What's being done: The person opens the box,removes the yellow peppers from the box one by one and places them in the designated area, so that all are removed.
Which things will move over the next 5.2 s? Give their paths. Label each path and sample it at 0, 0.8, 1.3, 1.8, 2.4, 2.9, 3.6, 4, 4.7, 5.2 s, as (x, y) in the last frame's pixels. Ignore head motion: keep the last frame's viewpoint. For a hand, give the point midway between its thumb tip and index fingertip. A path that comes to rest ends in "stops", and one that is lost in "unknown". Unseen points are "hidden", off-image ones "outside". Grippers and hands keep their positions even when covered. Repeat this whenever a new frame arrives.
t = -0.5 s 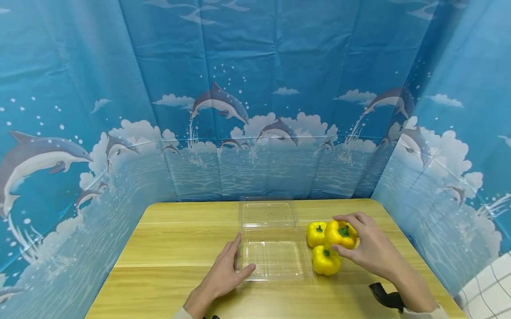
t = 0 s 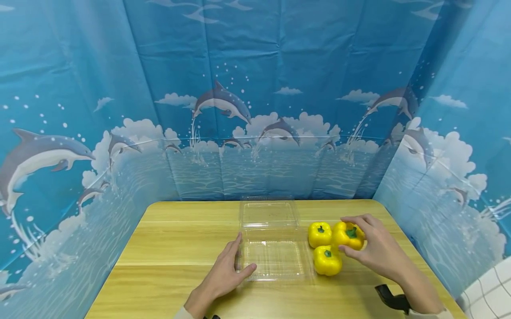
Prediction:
yellow bell pepper: (349, 238) (354, 241) (355, 244) (356, 247) (357, 250) (357, 253) (356, 256) stops
right hand: (346, 234) (353, 238) (355, 240) (357, 243) (357, 246) (356, 250) (356, 252) stops

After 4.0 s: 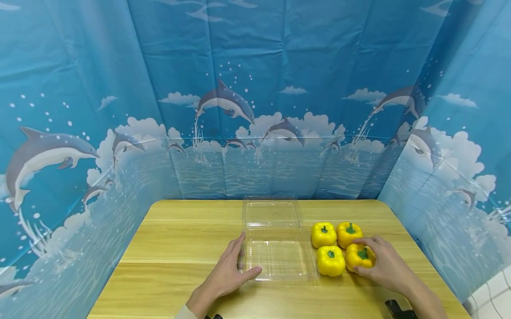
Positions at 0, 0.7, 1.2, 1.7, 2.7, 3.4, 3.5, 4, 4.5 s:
right hand: (359, 255) (359, 257) (359, 258) (359, 258) (360, 254) (354, 250) (353, 250) (346, 248) (335, 247)

